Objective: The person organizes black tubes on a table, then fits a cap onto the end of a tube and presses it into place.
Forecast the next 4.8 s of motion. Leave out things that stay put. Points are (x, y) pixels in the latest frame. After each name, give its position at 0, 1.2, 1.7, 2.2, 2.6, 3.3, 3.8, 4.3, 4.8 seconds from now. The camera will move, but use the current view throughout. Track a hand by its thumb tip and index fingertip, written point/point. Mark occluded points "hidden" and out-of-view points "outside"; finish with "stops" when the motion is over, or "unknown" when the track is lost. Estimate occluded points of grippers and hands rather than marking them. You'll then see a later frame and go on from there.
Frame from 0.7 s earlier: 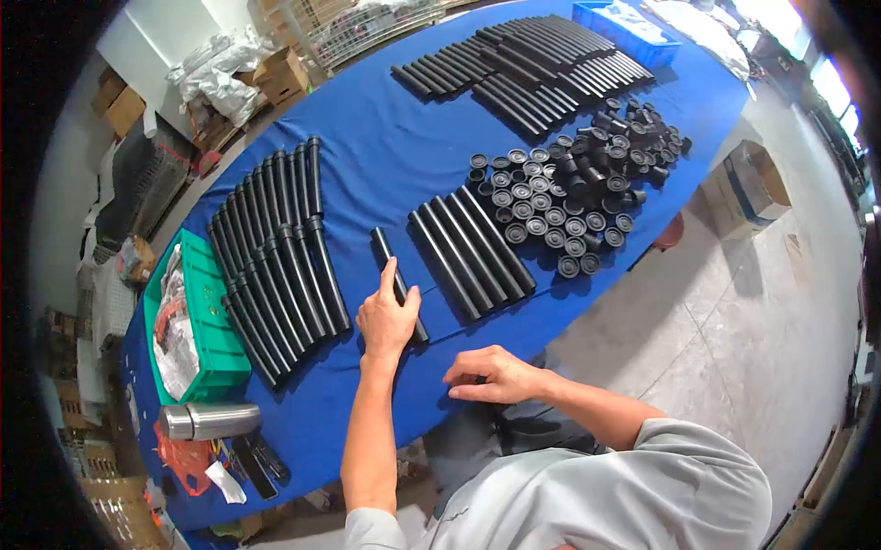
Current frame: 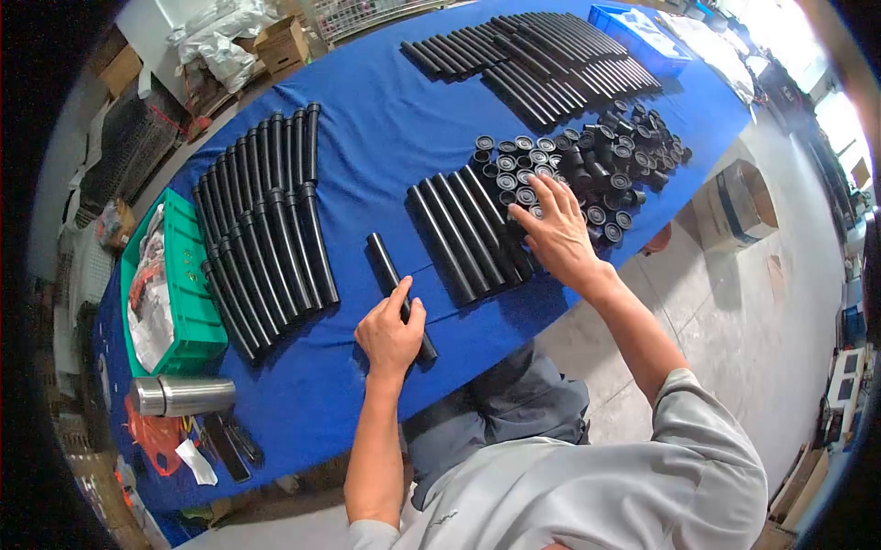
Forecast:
black plastic tube: (402, 297) (399, 296) (391, 383) (414, 377) (411, 376) (380, 370) (399, 368) (407, 382) (404, 379)
left hand: (414, 301)/(407, 281) (411, 298)/(405, 280) (397, 381)/(381, 367) (409, 394)/(399, 376) (406, 391)/(397, 368) (346, 381)/(357, 368) (395, 374)/(385, 354) (402, 398)/(400, 378) (399, 401)/(390, 382)
right hand: (535, 229)/(516, 208) (547, 322)/(553, 273) (435, 397)/(408, 367) (442, 383)/(417, 356) (444, 377)/(420, 355) (440, 385)/(412, 349) (436, 379)/(425, 355) (445, 379)/(421, 356) (446, 377)/(425, 350)

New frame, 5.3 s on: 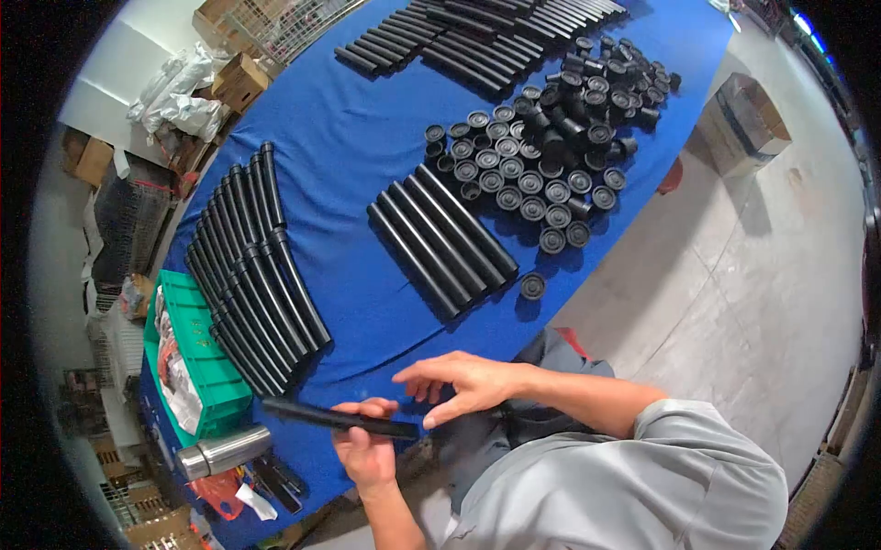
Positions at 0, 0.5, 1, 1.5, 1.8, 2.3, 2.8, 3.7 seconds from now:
black plastic tube: (340, 419) (373, 420) (353, 414) (350, 414) (347, 411) (351, 407) (350, 409) (369, 402)
round black end cap: (531, 285) (531, 285) (531, 285) (530, 293) (432, 372) (412, 366) (416, 375) (444, 374)
left hand: (372, 425)/(362, 403) (395, 428)/(373, 393) (377, 410)/(365, 386) (369, 410)/(360, 387) (360, 409)/(355, 385) (367, 404)/(359, 383) (372, 402)/(367, 382) (358, 412)/(353, 386)
right hand: (428, 426)/(396, 381) (422, 408)/(405, 388) (525, 321)/(506, 285) (537, 308)/(522, 280) (435, 389)/(420, 349) (409, 382)/(394, 360) (416, 386)/(401, 366) (434, 397)/(423, 369)

